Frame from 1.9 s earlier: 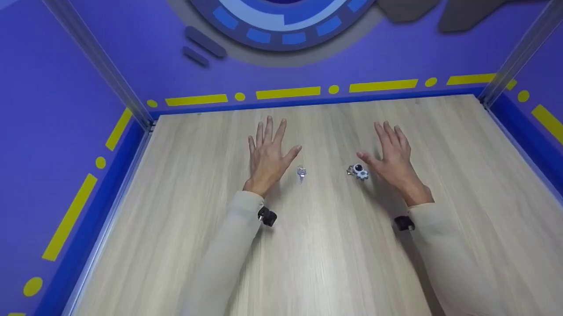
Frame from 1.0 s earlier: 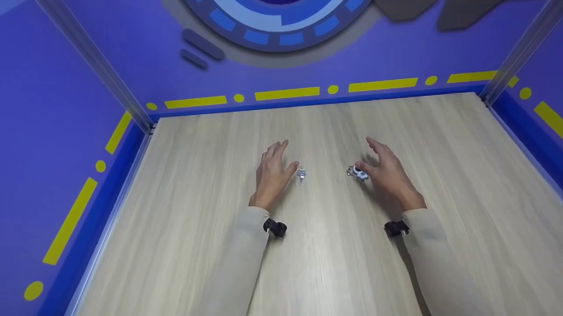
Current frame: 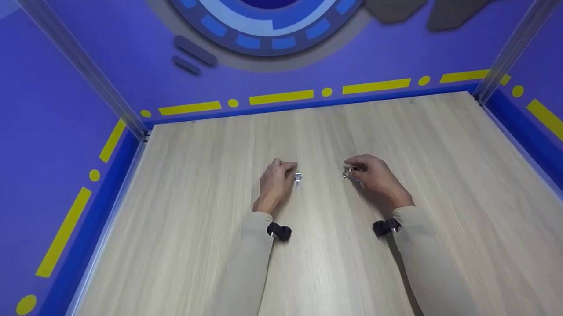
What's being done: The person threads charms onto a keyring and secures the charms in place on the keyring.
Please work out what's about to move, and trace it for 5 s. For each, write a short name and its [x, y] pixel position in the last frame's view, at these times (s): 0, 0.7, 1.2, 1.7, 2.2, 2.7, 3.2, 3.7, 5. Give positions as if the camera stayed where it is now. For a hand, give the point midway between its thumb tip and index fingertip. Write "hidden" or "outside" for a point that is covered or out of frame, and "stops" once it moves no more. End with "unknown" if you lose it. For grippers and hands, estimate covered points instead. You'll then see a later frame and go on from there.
small silver key: [298, 177] [298, 178] [298, 180] [298, 181] [298, 186] stops
white astronaut charm keychain: [351, 174] [355, 180] [357, 184] [361, 183] [359, 186] [358, 187] [357, 188] [357, 188] [347, 183]
right hand: [351, 171] [348, 176] [351, 180] [359, 174] [357, 174] [358, 178] [361, 182] [360, 181] [351, 174]

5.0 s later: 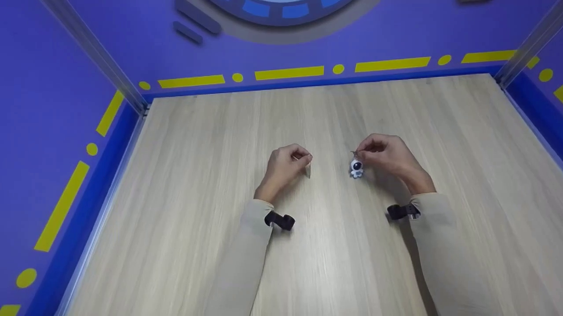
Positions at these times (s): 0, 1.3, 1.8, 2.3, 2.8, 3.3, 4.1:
small silver key: [309, 169] [323, 165] [326, 165] [328, 167] [329, 167] stops
white astronaut charm keychain: [356, 168] [334, 165] [332, 169] [332, 171] stops
left hand: [313, 161] [324, 160] [327, 164] [330, 167] stops
right hand: [360, 157] [346, 160] [340, 162] stops

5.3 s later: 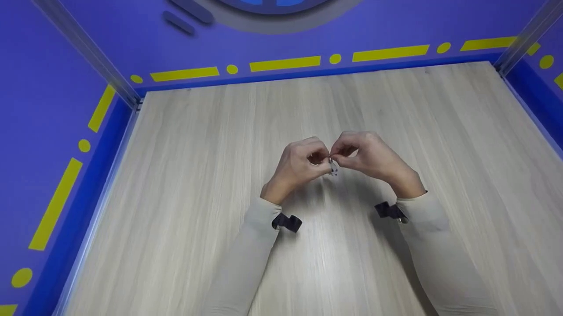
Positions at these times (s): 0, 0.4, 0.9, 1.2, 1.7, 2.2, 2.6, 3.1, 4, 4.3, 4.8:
white astronaut charm keychain: [334, 169] [335, 163] [334, 160] [334, 159] [332, 159] [331, 161] [330, 158] [332, 157] [329, 164] [328, 167] [327, 162]
left hand: [327, 165] [329, 158] [331, 156] [331, 155] [330, 153] [329, 155] [328, 152] [331, 148] [326, 156] [325, 159] [325, 153]
right hand: [337, 162] [338, 155] [338, 151] [338, 151] [337, 151] [336, 154] [335, 149] [338, 149] [335, 156] [335, 160] [335, 154]

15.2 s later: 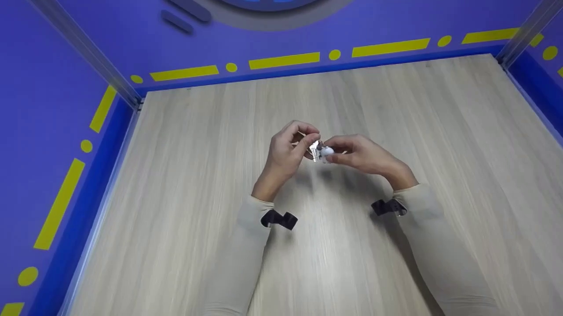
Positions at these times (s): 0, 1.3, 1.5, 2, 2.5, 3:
small silver key: [314, 150] [305, 150] [306, 150] [308, 158] stops
white astronaut charm keychain: [327, 153] [340, 147] [342, 141] [340, 146] [337, 152] [338, 153]
left hand: [321, 140] [311, 147] [311, 147] [311, 153] stops
right hand: [327, 159] [342, 155] [344, 149] [346, 151] [345, 157] [351, 156]

